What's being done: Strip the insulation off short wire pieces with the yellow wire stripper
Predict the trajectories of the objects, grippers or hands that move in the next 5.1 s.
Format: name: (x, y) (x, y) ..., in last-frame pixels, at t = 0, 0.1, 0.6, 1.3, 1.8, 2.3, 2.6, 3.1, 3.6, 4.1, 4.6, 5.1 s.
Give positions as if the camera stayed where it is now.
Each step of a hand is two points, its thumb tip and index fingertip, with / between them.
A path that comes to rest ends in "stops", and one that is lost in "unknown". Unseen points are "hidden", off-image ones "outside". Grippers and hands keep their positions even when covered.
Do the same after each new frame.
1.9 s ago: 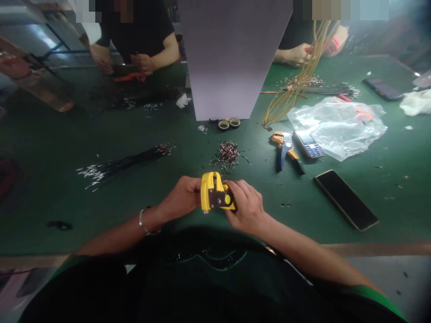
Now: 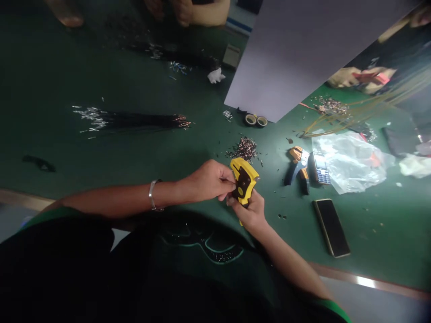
yellow wire stripper: (242, 184) (243, 184) (236, 193) (232, 196) (236, 183) (240, 182) (240, 184) (233, 184) (232, 185) (250, 177) (257, 177) (266, 180)
short black wire piece: hidden hidden hidden hidden (232, 181) (232, 180) (231, 181) (232, 180) (232, 179) (232, 178) (232, 180) (234, 201)
left hand: (233, 188)/(230, 197) (232, 188)/(231, 198) (235, 195)/(233, 200) (243, 196)/(231, 199) (240, 191)/(242, 193) (234, 184)/(234, 188) (235, 186)/(234, 189) (231, 188)/(233, 189) (232, 190)/(229, 189) (234, 179)/(233, 184) (232, 184)/(239, 183) (243, 201)/(251, 206)

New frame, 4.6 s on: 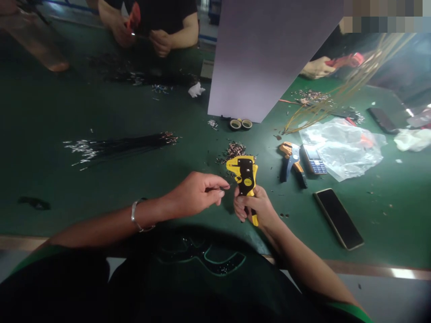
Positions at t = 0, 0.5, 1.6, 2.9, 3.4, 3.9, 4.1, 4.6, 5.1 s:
yellow wire stripper: (247, 181) (255, 183) (240, 185) (227, 184) (234, 181) stops
short black wire piece: (222, 188) (222, 212) (221, 186) (216, 170) (221, 170) (218, 169) stops
left hand: (222, 194)/(230, 190) (230, 210)/(241, 214) (230, 190)/(243, 198) (222, 168)/(221, 181) (229, 169)/(222, 181) (233, 170)/(218, 182) (231, 171)/(219, 183) (228, 171)/(221, 182) (226, 172)/(220, 183)
right hand: (237, 200)/(239, 195) (242, 207)/(241, 203) (230, 206)/(235, 205) (231, 202)/(230, 200) (229, 198)/(228, 194) stops

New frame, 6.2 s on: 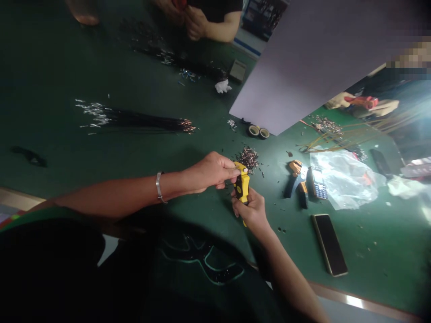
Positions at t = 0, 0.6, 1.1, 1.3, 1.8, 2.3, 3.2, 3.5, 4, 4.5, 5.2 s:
yellow wire stripper: (242, 185) (252, 184) (252, 184) (252, 184) (255, 183) (251, 183) (242, 182) (239, 183) stops
short black wire piece: (234, 169) (243, 186) (235, 177) (237, 189) (228, 198) (233, 196) (246, 162) (247, 167) (244, 176) (243, 173) (237, 170)
left hand: (241, 173)/(235, 182) (228, 188)/(247, 186) (237, 181)/(241, 177) (240, 193)/(245, 190) (240, 196)/(249, 186) (250, 197)/(254, 198) (255, 176)/(249, 184) (254, 179)/(244, 187) (251, 179)/(246, 185) (249, 178)/(244, 184) (242, 175)/(237, 180)
right hand: (234, 199)/(234, 197) (241, 198)/(244, 195) (242, 198)/(243, 194) (243, 198)/(245, 194) (245, 197)/(247, 193) (242, 199)/(245, 196) (237, 201)/(236, 197) (236, 201)/(236, 199) (237, 201)/(234, 197) stops

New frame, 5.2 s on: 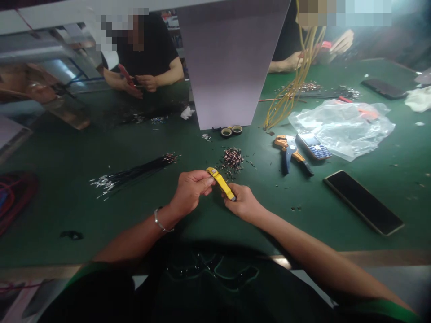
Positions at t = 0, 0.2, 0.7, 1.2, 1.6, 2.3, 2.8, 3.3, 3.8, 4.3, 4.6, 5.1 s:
yellow wire stripper: (222, 184) (222, 184) (224, 181) (230, 179) (239, 173) (235, 179) (240, 173) (236, 172) (242, 162) (234, 168) (228, 172) (221, 186)
short black wire piece: (209, 178) (207, 179) (207, 179) (192, 167) (193, 163) (195, 164) (196, 164) (204, 171) (208, 173) hidden hidden hidden
left hand: (215, 180)/(213, 186) (213, 180)/(212, 187) (211, 181)/(210, 186) (196, 167)/(198, 171) (193, 163)/(197, 165) (195, 162)/(199, 163) (197, 165)/(200, 167) (205, 176)/(204, 169) (208, 174)/(206, 169) (202, 177)/(204, 175) (203, 203)/(211, 212) (231, 237)/(229, 269)
right hand: (227, 201)/(224, 199) (227, 202)/(224, 200) (228, 201)/(224, 196) (233, 200)/(227, 190) (239, 196)/(229, 182) (236, 200)/(227, 186) (239, 193)/(232, 182) (234, 197)/(225, 177) (225, 189)/(222, 172) (222, 193)/(218, 177) (222, 198)/(214, 184) (213, 211)/(207, 203)

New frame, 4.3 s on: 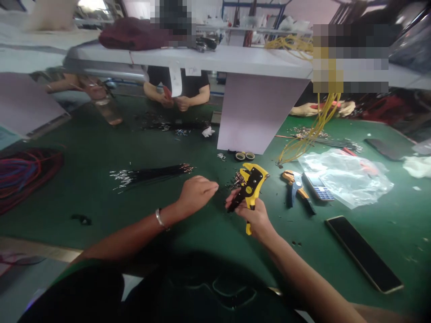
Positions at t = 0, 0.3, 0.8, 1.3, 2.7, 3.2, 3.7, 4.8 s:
yellow wire stripper: (250, 190) (244, 192) (237, 203) (219, 223) (219, 219) (221, 217) (241, 197) (254, 190)
short black wire piece: hidden hidden hidden (221, 206) hidden hidden (227, 201) (214, 213)
left hand: (220, 191)/(221, 190) (228, 214)/(232, 224) (246, 250)/(238, 281) (245, 280)/(238, 294) (241, 270)/(233, 284) (240, 269)/(234, 283) (228, 204)/(224, 216) (230, 210)/(229, 213)
right hand: (236, 210)/(233, 194) (236, 215)/(230, 201) (228, 225)/(222, 216) (218, 243)/(213, 230) (214, 240)/(214, 230) (215, 238)/(214, 228) (231, 212)/(227, 206) (244, 211)/(239, 200)

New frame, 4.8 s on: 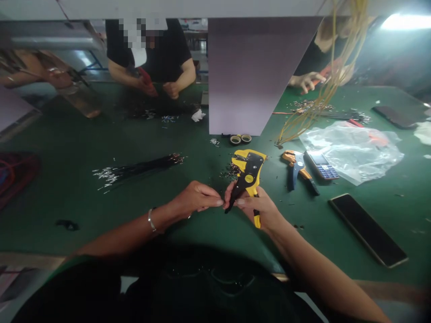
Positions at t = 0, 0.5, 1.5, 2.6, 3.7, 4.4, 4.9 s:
yellow wire stripper: (249, 179) (251, 176) (234, 189) (227, 194) (225, 196) (226, 196) (230, 188)
short black wire piece: (206, 207) (201, 201) (215, 195) (211, 195) (204, 204) (203, 202) (202, 197)
left hand: (223, 202)/(223, 205) (218, 194)/(216, 196) (218, 191)/(219, 196) (221, 201)/(226, 196) (220, 202)/(224, 202) (219, 202)/(224, 202) (218, 190)/(218, 190)
right hand: (238, 204)/(232, 191) (240, 198)/(234, 185) (225, 209)/(222, 198) (232, 209)/(227, 191) (231, 211)/(228, 203) (230, 210)/(229, 205) (228, 202)/(234, 205)

